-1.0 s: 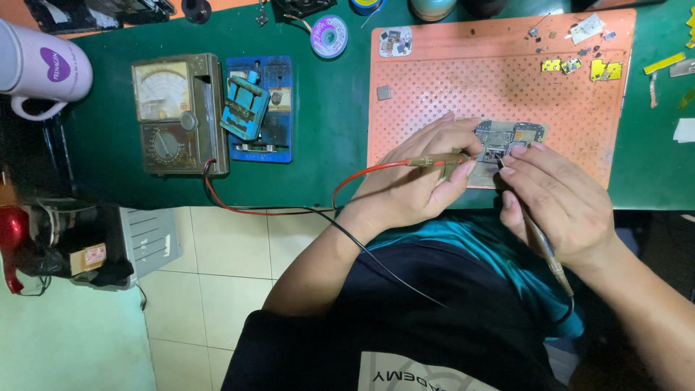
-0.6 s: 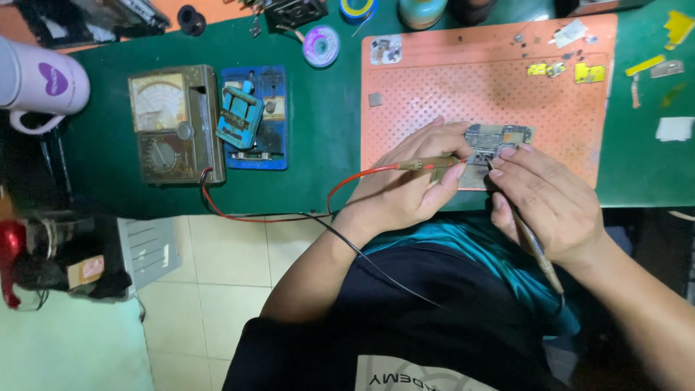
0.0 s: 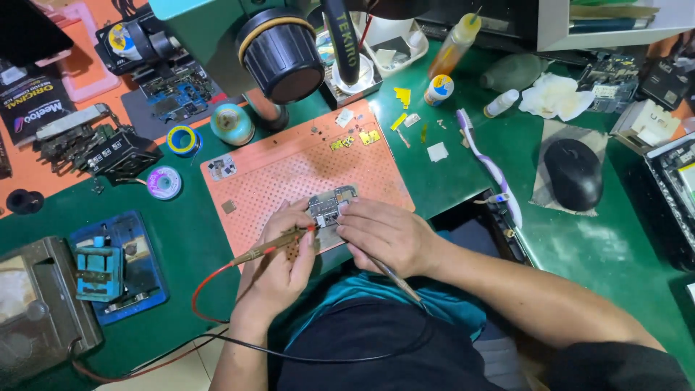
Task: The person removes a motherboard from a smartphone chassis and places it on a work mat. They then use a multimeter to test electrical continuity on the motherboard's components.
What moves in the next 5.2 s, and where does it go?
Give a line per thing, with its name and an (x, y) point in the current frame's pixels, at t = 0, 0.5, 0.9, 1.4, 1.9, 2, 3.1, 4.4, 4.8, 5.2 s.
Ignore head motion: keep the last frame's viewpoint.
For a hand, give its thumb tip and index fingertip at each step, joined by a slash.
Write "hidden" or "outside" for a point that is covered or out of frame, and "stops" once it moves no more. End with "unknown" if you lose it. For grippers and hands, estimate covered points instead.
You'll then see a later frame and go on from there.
multimeter probe with black lead: (384, 268) (381, 266) (383, 267) (386, 269) (385, 269) (385, 268) (375, 264) (371, 260) stops
right hand: (351, 252)/(339, 232) (347, 251)/(338, 233) (349, 251)/(339, 233) (350, 251)/(341, 235) (349, 252)/(340, 234) (349, 251)/(340, 235) (341, 247)/(336, 233) (339, 242)/(331, 228) stops

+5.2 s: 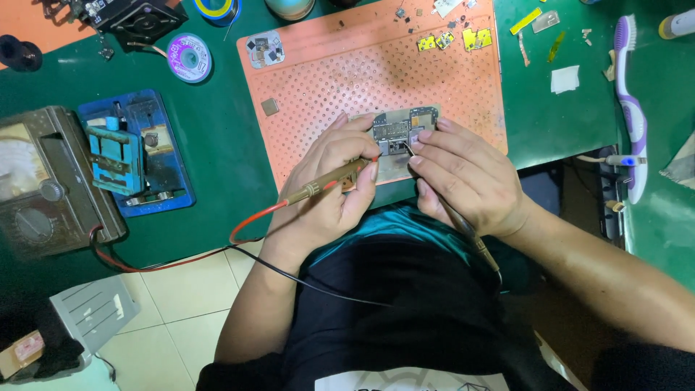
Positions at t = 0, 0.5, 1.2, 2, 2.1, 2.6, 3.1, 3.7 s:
multimeter probe with black lead: (457, 216) (458, 216) (466, 214) (470, 217) (470, 217) (472, 219) (485, 224) (492, 228)
left hand: (379, 162)/(379, 152) (380, 163)/(379, 152) (373, 169)/(374, 152) (370, 173)/(372, 153) (369, 173)/(371, 153) (371, 172)/(376, 154) (385, 172)/(387, 156) (385, 173)/(385, 155)
right hand: (417, 185)/(409, 164) (416, 184)/(407, 161) (416, 183)/(408, 164) (427, 188)/(421, 166) (428, 190)/(421, 167) (431, 191)/(420, 164) (443, 192)/(429, 168) (449, 192)/(436, 169)

